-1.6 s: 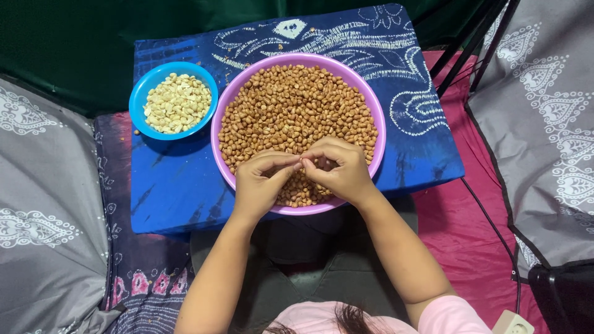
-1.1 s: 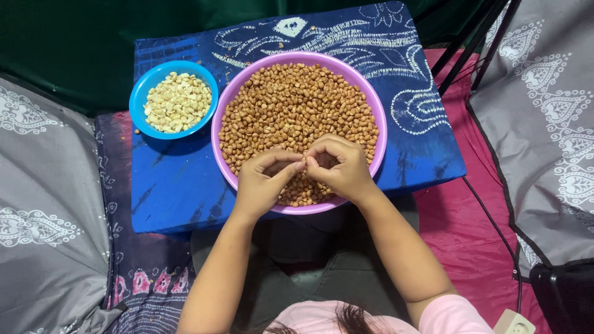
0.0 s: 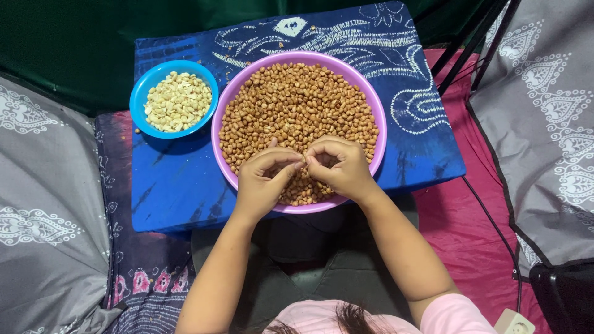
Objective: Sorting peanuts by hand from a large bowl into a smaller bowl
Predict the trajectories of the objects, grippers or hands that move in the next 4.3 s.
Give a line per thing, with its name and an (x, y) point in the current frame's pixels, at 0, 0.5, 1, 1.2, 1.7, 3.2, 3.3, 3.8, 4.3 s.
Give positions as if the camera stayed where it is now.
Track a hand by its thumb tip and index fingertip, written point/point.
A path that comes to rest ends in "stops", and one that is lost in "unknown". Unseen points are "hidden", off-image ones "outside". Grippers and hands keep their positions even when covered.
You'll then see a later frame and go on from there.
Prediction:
right hand: (305, 155)/(308, 161) (305, 157)/(305, 156) (306, 152)/(305, 157) (307, 149)/(305, 156) (303, 158)/(301, 153) (304, 159)/(308, 165) (306, 159)/(307, 162) (303, 163)/(306, 167) (311, 157)/(307, 149)

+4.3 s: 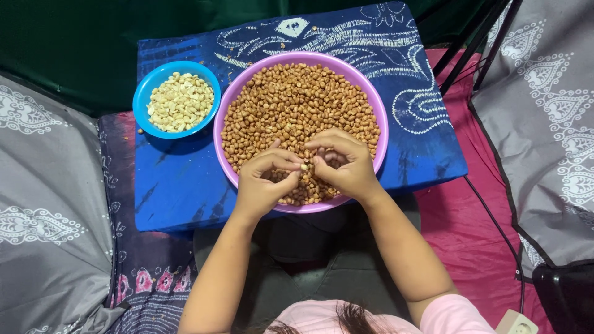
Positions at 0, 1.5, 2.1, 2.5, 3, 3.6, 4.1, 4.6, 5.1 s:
left hand: (302, 171)/(300, 168) (298, 165)/(297, 159) (302, 167)/(303, 162) (298, 166)/(299, 159) (301, 163)/(299, 156) (303, 165)/(298, 158) (301, 164)/(298, 157) (302, 166)/(302, 161) (296, 162)/(298, 153)
right hand: (313, 157)/(308, 149) (304, 163)/(305, 161) (306, 160)/(308, 164) (316, 159)/(319, 172) (307, 156)/(304, 158) (305, 158)/(306, 153) (306, 160)/(307, 158) (308, 158)/(308, 159) (316, 152)/(314, 158)

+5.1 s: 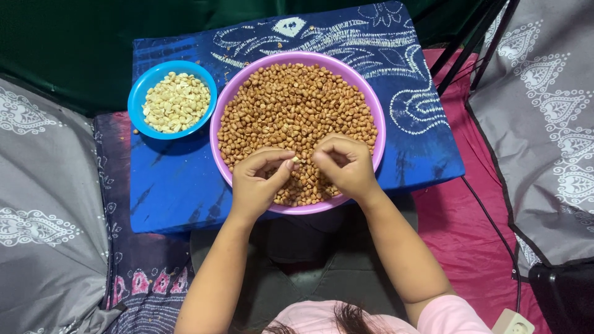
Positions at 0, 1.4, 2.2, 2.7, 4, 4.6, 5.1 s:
left hand: (294, 163)/(295, 154) (303, 169)/(304, 159) (288, 159)/(296, 151) (298, 162)/(298, 153) (272, 132)/(277, 126) (308, 168)/(311, 159) (293, 158)/(295, 153)
right hand: (314, 153)/(311, 158) (305, 159)/(305, 165) (304, 158)/(300, 151) (305, 161)/(302, 149) (291, 128)/(288, 123) (336, 140)/(330, 128) (325, 154)/(322, 142)

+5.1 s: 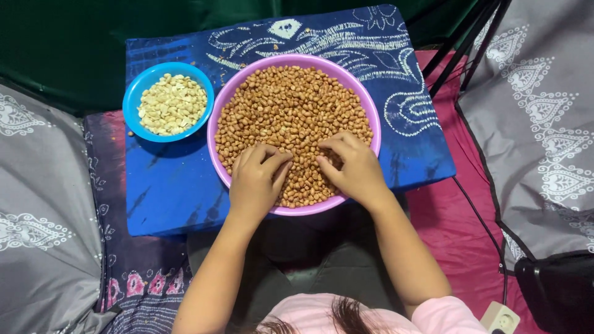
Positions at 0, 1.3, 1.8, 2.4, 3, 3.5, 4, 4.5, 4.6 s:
peanut: hidden hidden (303, 173) (286, 169) (293, 166) (303, 166) (300, 170) (303, 172) (304, 174)
left hand: (288, 163)/(290, 158) (284, 142)/(282, 139) (298, 178)/(299, 173) (284, 169)/(285, 157) (293, 168)/(293, 160) (302, 171)/(304, 162) (298, 172)/(299, 166) (299, 176)/(302, 179) (299, 176)/(302, 180)
right hand: (320, 159)/(317, 147) (327, 129)/(322, 125) (309, 178)/(306, 167) (289, 176)/(285, 168) (295, 168)/(290, 165) (304, 165)/(302, 167) (302, 170)/(299, 170) (299, 174)/(303, 177) (299, 173)/(304, 177)

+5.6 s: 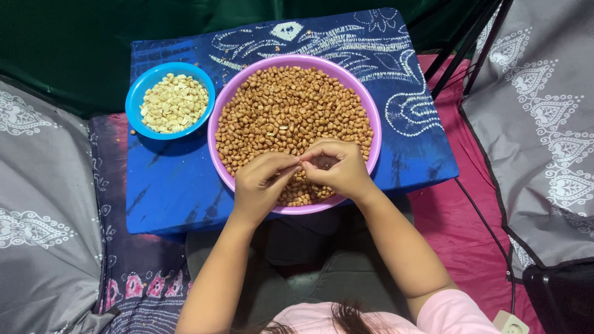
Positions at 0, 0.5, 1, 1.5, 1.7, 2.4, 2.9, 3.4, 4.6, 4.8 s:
left hand: (298, 164)/(299, 161) (302, 166)/(301, 166) (300, 165)/(301, 159) (302, 167)/(305, 163) (300, 165)/(303, 158) (297, 167)/(298, 156) (296, 164)/(298, 154) (300, 166)/(303, 154) (296, 165)/(299, 150) (294, 165)/(295, 150)
right hand: (302, 164)/(301, 159) (304, 163)/(302, 160) (305, 161)/(304, 159) (303, 160)/(307, 164) (305, 160)/(306, 163) (310, 151)/(307, 163) (302, 159)/(300, 155) (305, 161)/(302, 159) (313, 148)/(309, 159) (302, 154)/(299, 154)

